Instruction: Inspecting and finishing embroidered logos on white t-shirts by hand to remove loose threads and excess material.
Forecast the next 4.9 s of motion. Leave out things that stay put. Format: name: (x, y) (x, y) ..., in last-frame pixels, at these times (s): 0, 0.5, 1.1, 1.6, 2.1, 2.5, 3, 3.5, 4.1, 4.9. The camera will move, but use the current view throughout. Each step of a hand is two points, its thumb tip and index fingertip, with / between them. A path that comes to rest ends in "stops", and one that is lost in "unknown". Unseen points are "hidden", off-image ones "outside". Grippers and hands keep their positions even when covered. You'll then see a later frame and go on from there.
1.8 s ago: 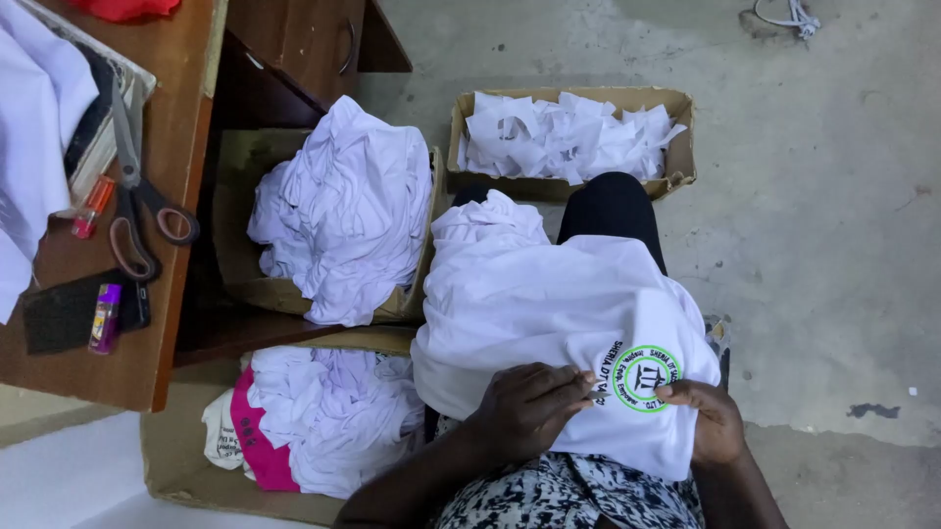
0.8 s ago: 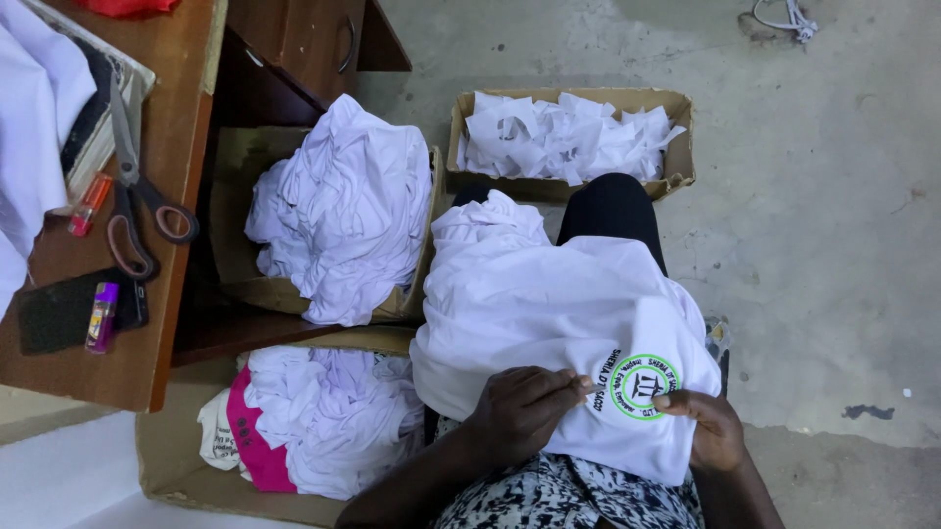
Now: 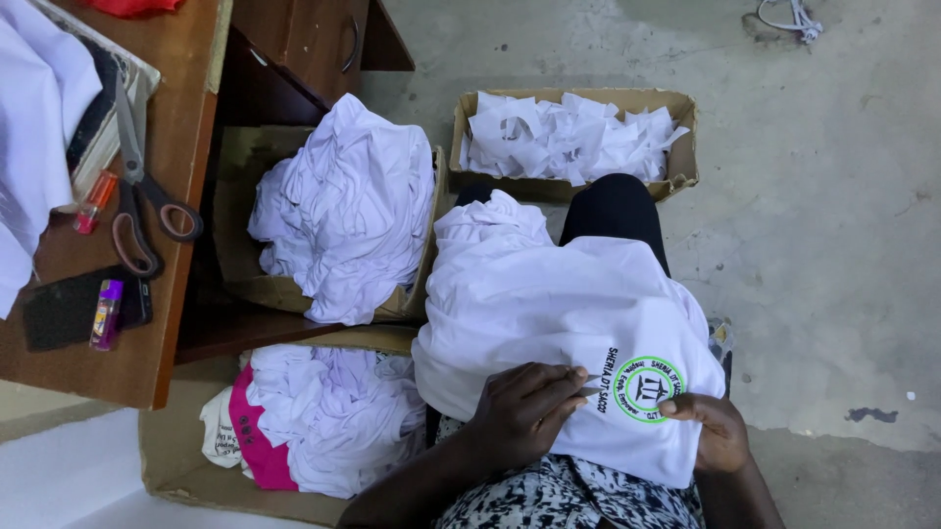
small thread snips: (584, 389) (583, 391) (581, 395) (580, 395) (581, 394) (581, 386) (583, 382) (612, 393) (620, 393) (620, 395)
left hand: (585, 400)/(588, 375) (583, 402)/(587, 380) (581, 406)/(587, 378) (579, 404)/(586, 376) (582, 404)/(587, 375) (578, 396)/(581, 378) (576, 392)/(581, 375) (608, 403)/(613, 376) (603, 406)/(620, 386) (611, 404)/(621, 391)
right hand: (662, 404)/(634, 363) (669, 428)/(668, 407) (670, 415)/(654, 365) (670, 433)/(669, 413) (665, 411)/(633, 375) (665, 410)/(639, 366) (665, 422)/(664, 409) (654, 350)/(652, 306) (653, 355)/(628, 349) (640, 358)/(613, 352)

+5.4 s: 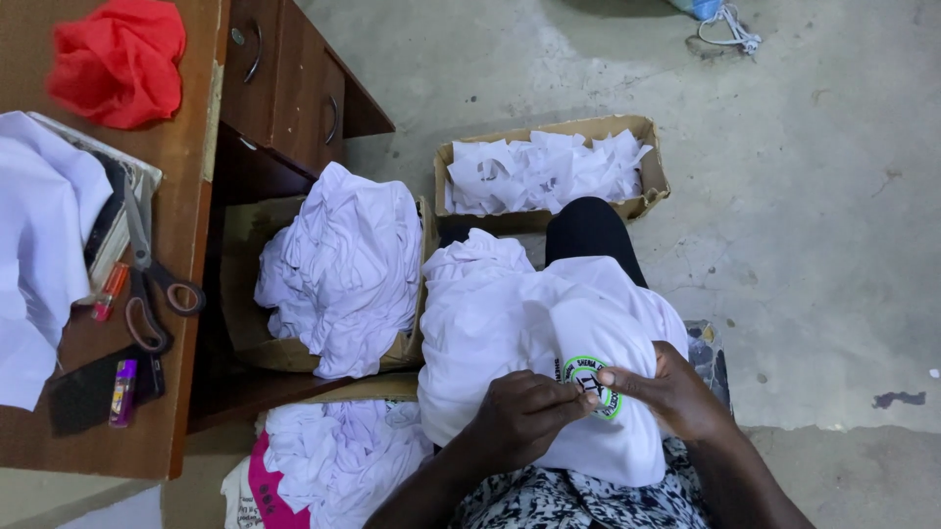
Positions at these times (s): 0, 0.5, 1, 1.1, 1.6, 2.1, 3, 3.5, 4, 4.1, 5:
left hand: (579, 410)/(591, 404) (585, 418)/(588, 392) (595, 420)/(599, 398) (595, 421)/(599, 399) (597, 418)/(597, 396) (592, 409)/(598, 394) (593, 411)/(591, 389) (595, 413)/(595, 386) (589, 410)/(589, 385) stops
right hand: (599, 374)/(585, 368) (620, 367)/(600, 374) (618, 371)/(598, 380) (616, 369)/(600, 382) (614, 370)/(604, 390) (613, 374)/(600, 387) (629, 380)/(601, 348) (629, 380)/(600, 347) (628, 380)/(601, 349) (629, 380)/(605, 354) (625, 377)/(590, 357)

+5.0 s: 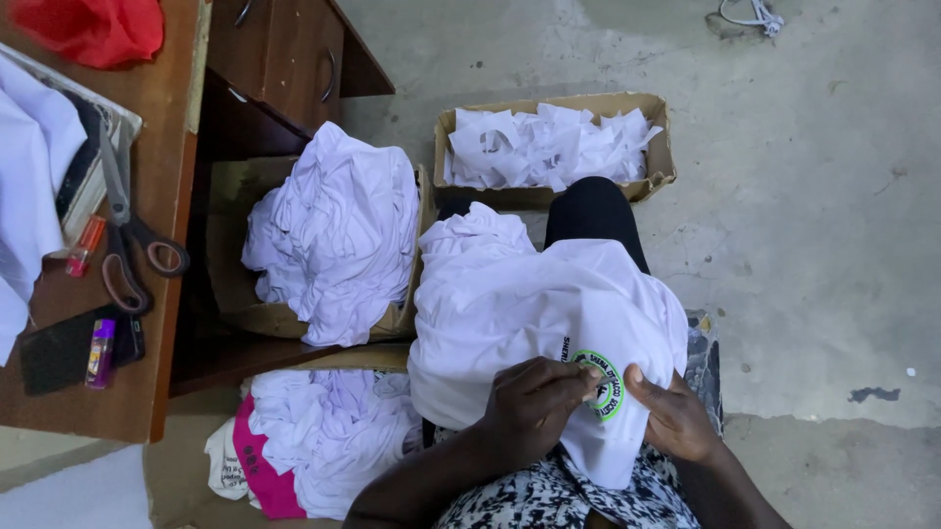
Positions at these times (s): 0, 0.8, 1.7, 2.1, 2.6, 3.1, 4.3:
left hand: (593, 391)/(594, 378) (598, 398)/(598, 379) (586, 387)/(585, 357) (590, 382)/(588, 354) (591, 384)/(594, 356) (590, 382)/(594, 365) (607, 453)/(604, 373)
right hand: (628, 365)/(592, 342) (630, 375)/(602, 339) (632, 356)/(608, 337) (626, 359)/(618, 380) (631, 359)/(613, 353) (629, 360)/(612, 343) (640, 363)/(638, 325)

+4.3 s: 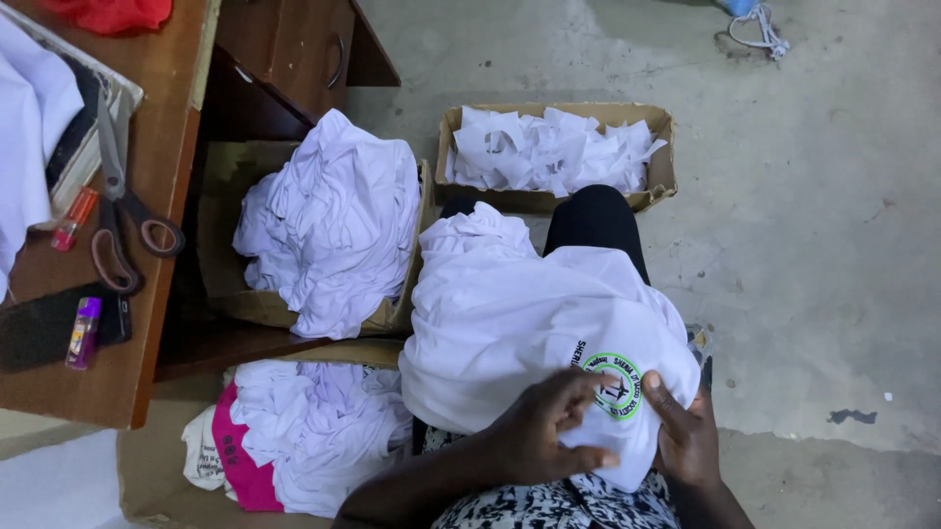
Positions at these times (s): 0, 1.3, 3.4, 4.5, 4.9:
white t-shirt with green logo: (551, 345) (568, 340) (527, 333) hidden hidden
white t-shirt with green logo: (341, 225) (341, 225) (297, 231) (514, 327) (501, 343)
left hand: (612, 463)/(614, 382) (500, 282)/(483, 238) (358, 278)/(364, 259) (487, 319)/(504, 297) (597, 484)/(645, 475)
right hand: (649, 375)/(647, 336) (645, 413)/(592, 390) (575, 358)/(581, 300) (693, 405)/(667, 399) (723, 331)/(703, 337)

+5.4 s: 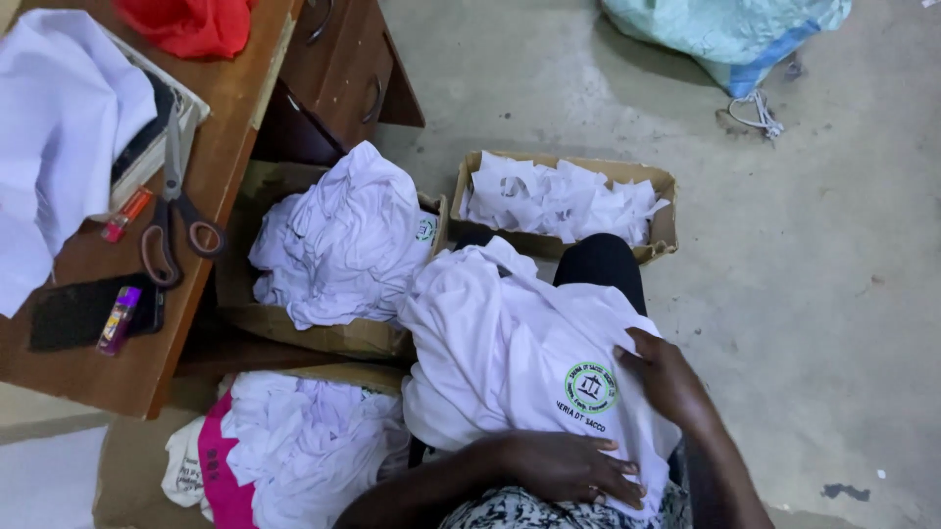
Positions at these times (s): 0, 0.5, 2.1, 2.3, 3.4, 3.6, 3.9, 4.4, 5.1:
white t-shirt with green logo: (540, 375) (551, 364) (559, 345) (563, 343) stops
small thread snips: hidden hidden (620, 410) (614, 403) (598, 400) (599, 402) stops
left hand: (599, 500)/(643, 504) (573, 383)/(593, 360) (609, 423)/(620, 379) (603, 416)/(608, 373) (594, 412)/(588, 373) (596, 413)/(590, 374) (598, 412)/(593, 374) stops
right hand: (614, 348)/(607, 347) (693, 382)/(646, 363) (691, 394)/(671, 362) (649, 384)/(634, 363) (619, 393)/(636, 372) (622, 401)/(631, 374) (632, 414)/(635, 389) (632, 408)/(642, 382) (625, 404)/(647, 373)

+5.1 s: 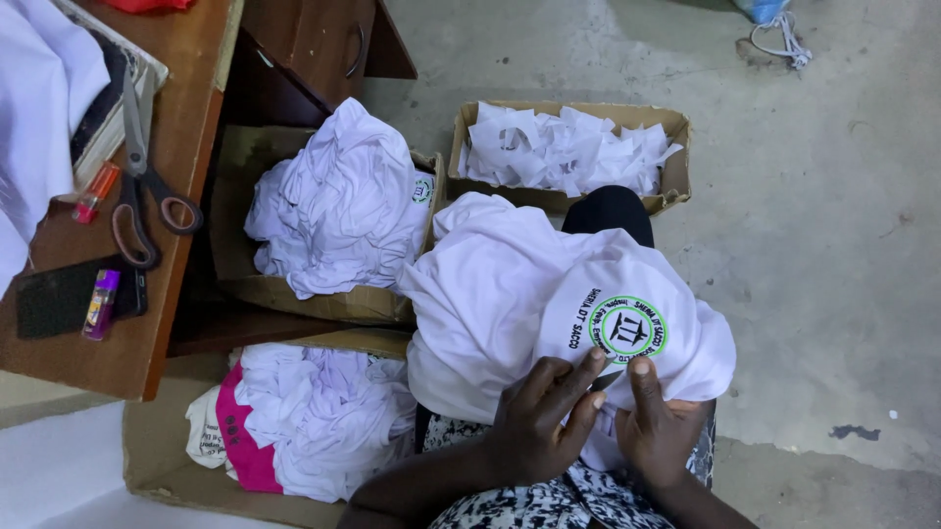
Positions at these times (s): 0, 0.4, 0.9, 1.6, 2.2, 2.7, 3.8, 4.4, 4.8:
right hand: (629, 372)/(653, 340) (633, 365)/(660, 336) (636, 366)/(670, 328) (630, 378)/(642, 354) (638, 367)/(662, 333) (638, 369)/(661, 343) (649, 369)/(683, 327) (652, 371)/(672, 335) (648, 372)/(667, 340)

